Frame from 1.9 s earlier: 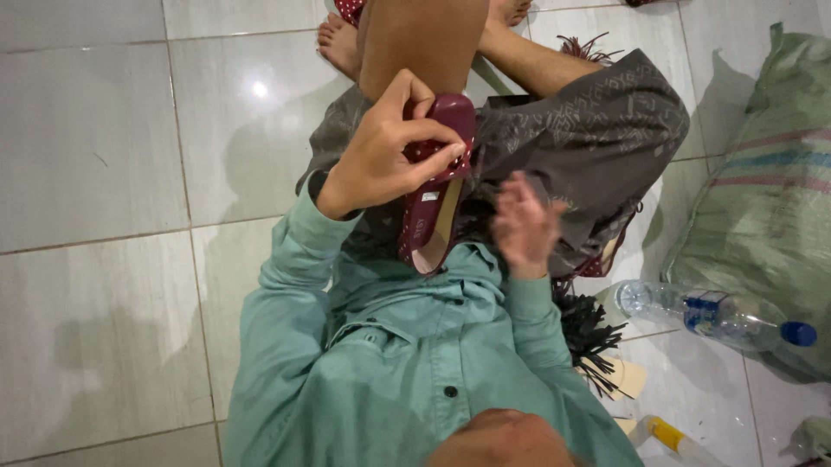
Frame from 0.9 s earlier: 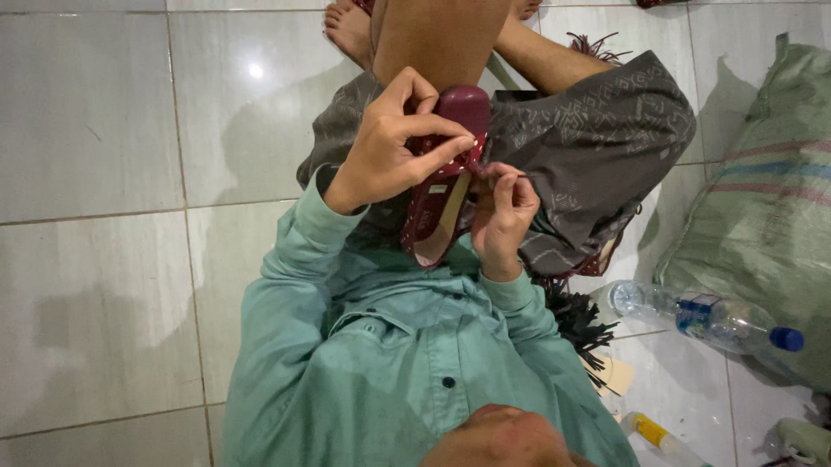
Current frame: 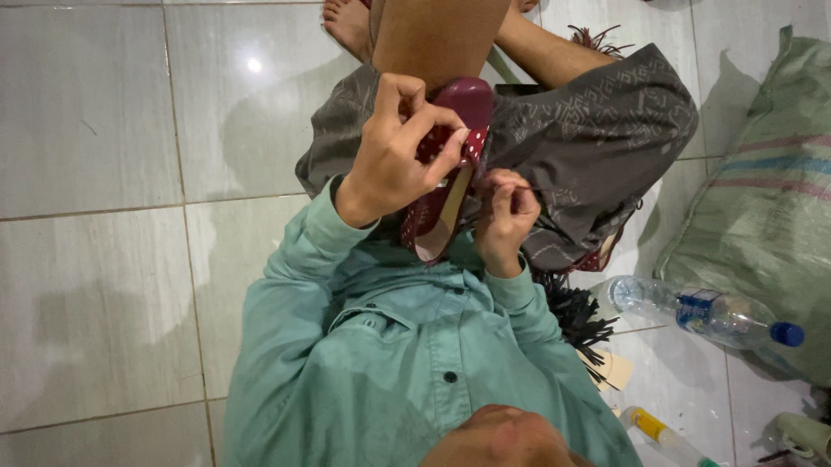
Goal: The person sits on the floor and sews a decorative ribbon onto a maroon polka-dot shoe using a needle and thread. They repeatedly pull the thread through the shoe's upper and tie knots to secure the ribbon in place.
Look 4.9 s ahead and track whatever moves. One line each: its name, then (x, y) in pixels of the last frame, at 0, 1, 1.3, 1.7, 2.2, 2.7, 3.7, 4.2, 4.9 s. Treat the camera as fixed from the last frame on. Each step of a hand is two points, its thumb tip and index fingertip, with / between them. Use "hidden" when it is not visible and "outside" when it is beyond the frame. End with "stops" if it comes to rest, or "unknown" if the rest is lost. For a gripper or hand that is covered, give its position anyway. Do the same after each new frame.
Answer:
thin maroon ribbon: (478, 169) (486, 158) (488, 160) (487, 160) (482, 153) (483, 143) (482, 166) stops
left hand: (463, 134)/(451, 118) (459, 155)/(460, 140) (459, 155)/(460, 140) (459, 154)/(461, 139) (479, 145)/(476, 129) (472, 145)/(472, 129) (460, 136)/(457, 122) (462, 138)/(460, 124) (465, 144)/(461, 126)
right hand: (508, 185)/(496, 178) (529, 139)/(521, 112) (529, 158)/(529, 143) (528, 165)/(526, 153) (486, 157)/(495, 149) (482, 154)/(487, 152) (509, 194)/(501, 192) (560, 135)/(560, 110) (521, 164)/(524, 153)

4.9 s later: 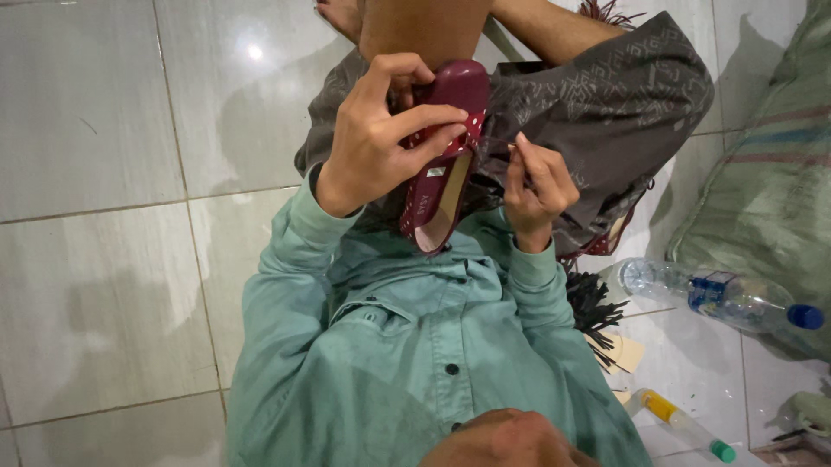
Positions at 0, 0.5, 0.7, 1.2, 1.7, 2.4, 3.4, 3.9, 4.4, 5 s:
thin maroon ribbon: (480, 147) (481, 142) (479, 138) (469, 135) (464, 137) (468, 149) stops
left hand: (459, 129)/(454, 110) (459, 136)/(457, 111) (456, 141)/(451, 122) (437, 135)/(429, 121) (382, 178)/(398, 169) (441, 192)/(475, 185) (448, 168)/(455, 139) (427, 191)/(447, 166) (424, 188)/(468, 185) (431, 169)/(450, 143)
right hand: (522, 146)/(524, 134) (511, 152)/(512, 140) (507, 139)/(511, 131) (492, 131)/(495, 121) (504, 144)/(515, 131) (470, 148)/(479, 139) (471, 144)/(478, 141) (475, 149)/(479, 143) stops

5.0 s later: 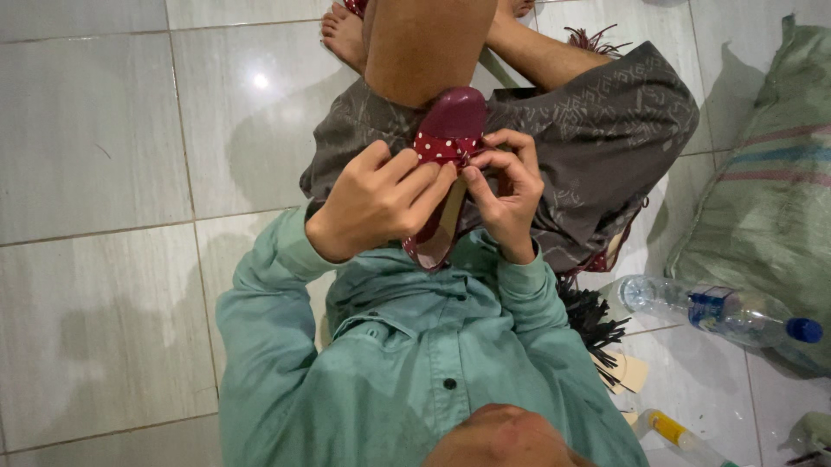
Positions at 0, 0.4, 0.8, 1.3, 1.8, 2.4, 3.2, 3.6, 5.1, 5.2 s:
left hand: (430, 183)/(447, 159) (438, 187)/(446, 157) (458, 165)/(454, 149) (462, 170)/(457, 153) (431, 170)/(433, 145) (443, 191)/(446, 154) (446, 163)/(443, 152) (442, 161)/(438, 150) (450, 166)/(458, 143) (457, 165)/(455, 144)
right hand: (466, 168)/(474, 163) (465, 166)/(472, 161) (490, 163)/(490, 158) (469, 159)/(474, 144) (463, 160)/(472, 147) (460, 142)/(476, 138) (466, 145)/(475, 138) (479, 134)/(484, 131) (467, 164)/(479, 161) (464, 164)/(477, 160)

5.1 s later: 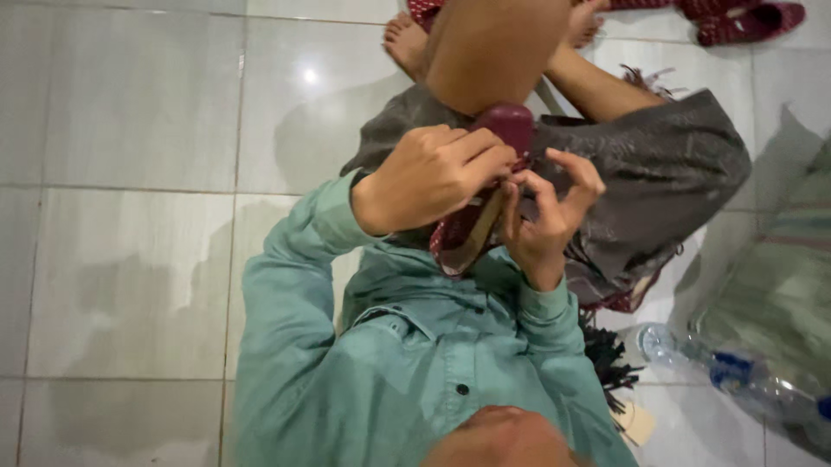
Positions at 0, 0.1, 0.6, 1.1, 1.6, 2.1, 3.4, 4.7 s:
left hand: (493, 177)/(505, 155) (500, 176)/(502, 155) (487, 154)/(491, 139) (474, 147)/(476, 137) (489, 166)/(490, 146) (496, 165)/(488, 142) (483, 165)/(482, 157) (500, 149)/(489, 139)

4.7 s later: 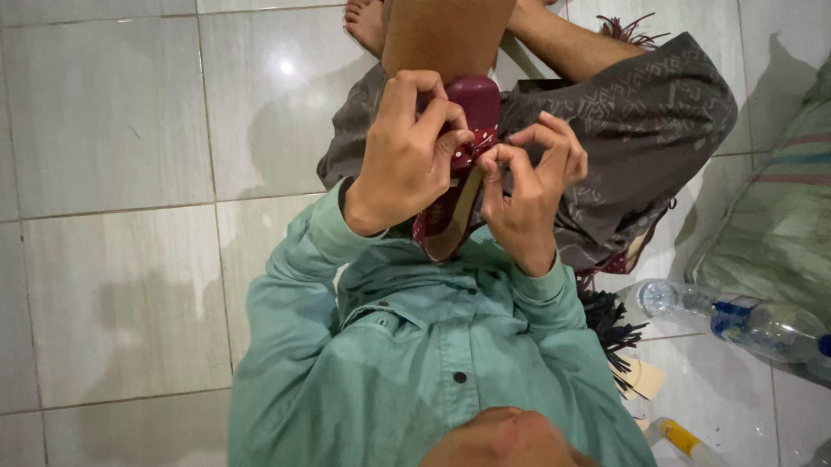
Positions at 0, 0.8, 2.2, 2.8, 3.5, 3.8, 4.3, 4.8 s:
left hand: (468, 131)/(455, 122) (470, 141)/(455, 118) (466, 171)/(461, 153) (465, 157)/(465, 139) (452, 168)/(453, 153) (450, 163)/(454, 145) (447, 154)/(442, 142) (458, 152)/(458, 140)
right hand: (483, 155)/(491, 160) (489, 161)/(502, 161) (498, 153)/(501, 153) (496, 152)/(498, 146) (491, 148)/(498, 145) (487, 155)/(499, 137) (493, 145)/(503, 139) (502, 143)/(510, 137)

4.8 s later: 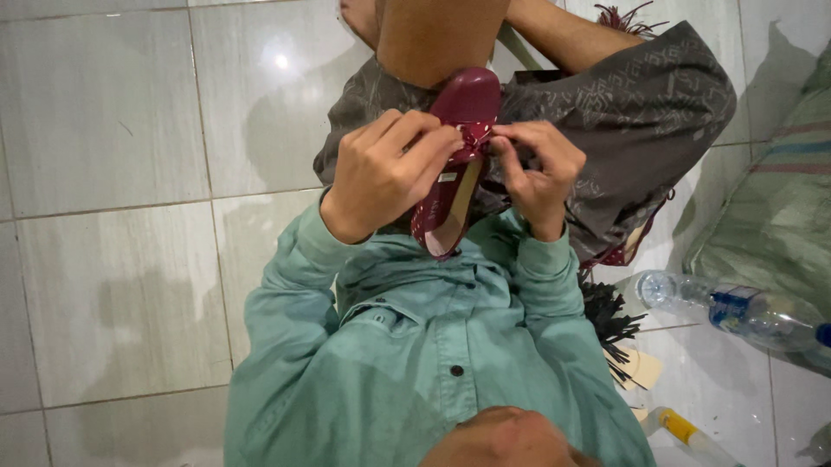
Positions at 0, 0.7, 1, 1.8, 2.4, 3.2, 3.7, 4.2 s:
maroon polka-dot shoe: (456, 163) (433, 140) (437, 138) (432, 139) (435, 140) (439, 139) stops
thin maroon ribbon: (473, 140) (439, 102) (439, 102) (441, 99) (438, 101) (443, 93) (445, 96) (452, 98)
left hand: (452, 145)/(452, 133) (426, 135)/(403, 80) (422, 89)/(415, 75) (437, 90)/(426, 80) (436, 80)/(422, 78) (450, 83)/(428, 78) stops
right hand: (498, 135)/(506, 129) (479, 112)/(478, 85) (480, 120)/(488, 106) (452, 111)/(460, 102) (458, 100)/(471, 109) (454, 98)/(463, 94) (458, 102)/(467, 101) (466, 112)/(480, 101)

